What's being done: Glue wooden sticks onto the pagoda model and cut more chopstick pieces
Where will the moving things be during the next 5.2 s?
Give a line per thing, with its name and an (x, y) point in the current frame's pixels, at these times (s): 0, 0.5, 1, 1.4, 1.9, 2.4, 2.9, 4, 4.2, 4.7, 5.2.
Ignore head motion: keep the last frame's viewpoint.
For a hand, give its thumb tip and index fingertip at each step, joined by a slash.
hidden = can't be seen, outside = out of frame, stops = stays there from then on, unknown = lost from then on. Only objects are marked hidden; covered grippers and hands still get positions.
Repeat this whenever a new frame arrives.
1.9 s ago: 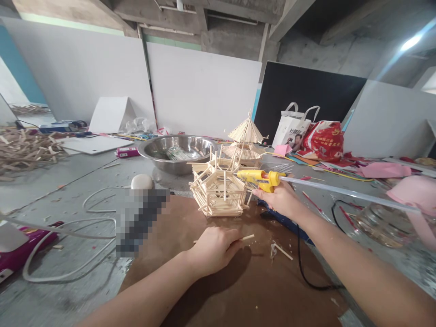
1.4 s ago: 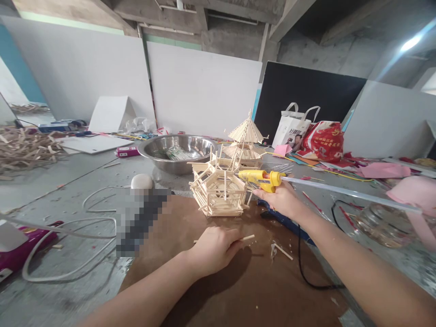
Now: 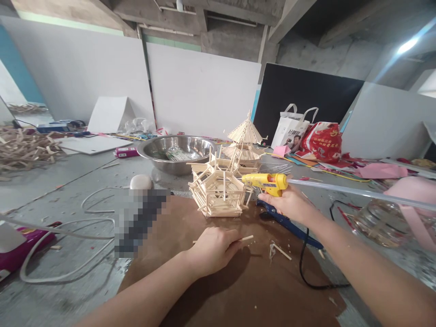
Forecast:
yellow hot glue gun: (268, 183) (273, 185) (278, 188) (279, 188) (279, 190) (284, 185) (289, 181) (283, 189) stops
short wooden stick: (245, 239) (245, 239) (245, 238) (245, 238) (245, 239) (245, 239) (245, 235) (246, 234) (245, 216) (240, 177) (238, 176)
left hand: (244, 243)/(237, 250) (243, 243)/(237, 249) (242, 243)/(237, 249) (242, 243)/(237, 249) (243, 242)/(238, 249) (242, 242)/(237, 248) (242, 240)/(241, 246) (241, 237)/(248, 235) (236, 229)/(240, 218) (234, 233)/(241, 235) (235, 236)/(238, 243)

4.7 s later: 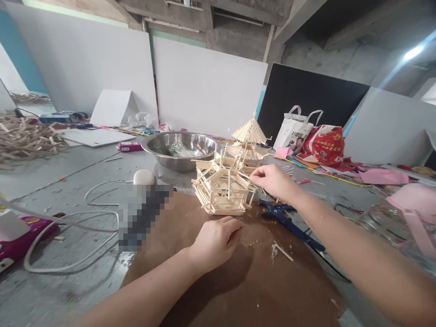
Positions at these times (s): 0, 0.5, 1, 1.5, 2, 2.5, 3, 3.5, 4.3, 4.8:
left hand: (238, 231)/(244, 233) (239, 234)/(241, 241) (239, 237)/(239, 244) (239, 237)/(241, 244) (240, 237)/(240, 244) (240, 237)/(240, 245) (240, 237)/(240, 245) (239, 237)/(241, 243) (233, 224)/(235, 230) (232, 220)/(233, 227)
right hand: (252, 179)/(253, 184) (250, 178)/(247, 181) (249, 179)/(246, 182) (248, 179)/(245, 183) (249, 179)/(245, 184) (249, 179)/(246, 185) (249, 179)/(246, 185) (256, 180)/(251, 183) (260, 215)/(253, 218) (258, 217)/(251, 220)

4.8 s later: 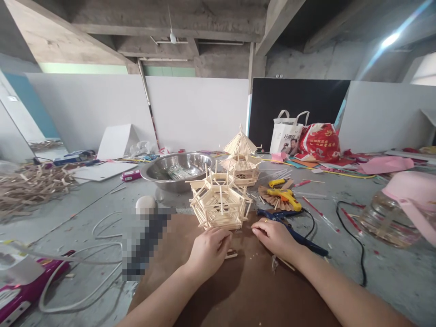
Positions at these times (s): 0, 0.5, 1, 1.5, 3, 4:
left hand: (228, 237)/(231, 243) (198, 214)/(199, 207) (185, 207)/(195, 204) (202, 211)/(212, 213) (230, 254)/(227, 254) (233, 244)/(231, 247)
right hand: (256, 229)/(251, 232) (256, 230)/(251, 234) (256, 231)/(251, 235) (256, 231)/(251, 236) (261, 227)/(258, 229) (289, 201)/(287, 201)

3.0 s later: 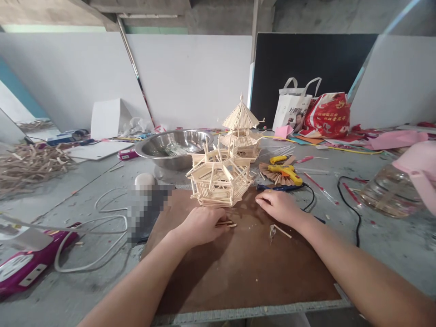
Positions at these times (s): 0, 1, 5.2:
clear plastic bag of chopsticks: (175, 150) (175, 150) (136, 182)
left hand: (227, 224)/(224, 225) (230, 216)/(228, 219) (101, 174)/(106, 179)
right hand: (259, 200)/(255, 202) (288, 175)/(286, 176) (223, 222)/(217, 221)

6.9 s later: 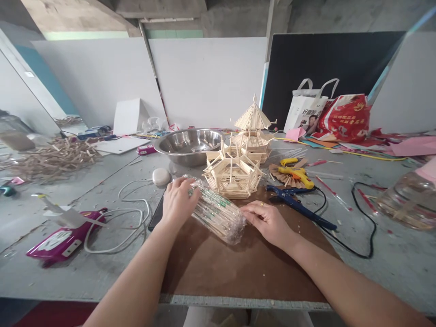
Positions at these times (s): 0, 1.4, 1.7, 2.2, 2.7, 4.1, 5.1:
clear plastic bag of chopsticks: (215, 212) (224, 214) (224, 213) (224, 215) (225, 216) (251, 203) (316, 189)
left hand: (196, 187)/(194, 180) (193, 200)/(193, 173) (194, 187)/(192, 180) (193, 204)/(202, 191) (196, 203)/(207, 192) (178, 194)/(186, 188) (173, 198)/(179, 196)
right hand: (246, 214)/(239, 214) (258, 200)/(253, 203) (258, 200)/(252, 204) (257, 201)/(252, 205) (259, 200)/(253, 203) (300, 174)/(293, 184) (402, 160)/(385, 175)

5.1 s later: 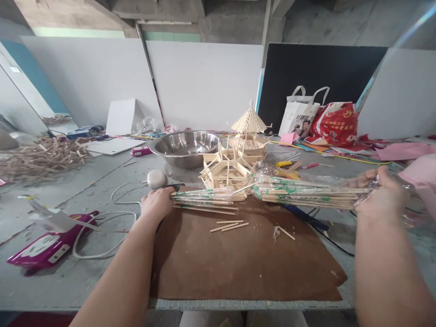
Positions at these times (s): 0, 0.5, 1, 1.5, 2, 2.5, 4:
clear plastic bag of chopsticks: (310, 192) (297, 191) (284, 190) (270, 192) (249, 196) hidden (188, 144)
bunch of wrapped chopsticks: (203, 198) (212, 206) (216, 214) (216, 214) (216, 214) (216, 214) (204, 208)
left hand: (168, 200)/(175, 199) (180, 204)/(188, 195) (191, 210)/(206, 185) (206, 192)/(203, 175) (212, 184)/(214, 185) unknown

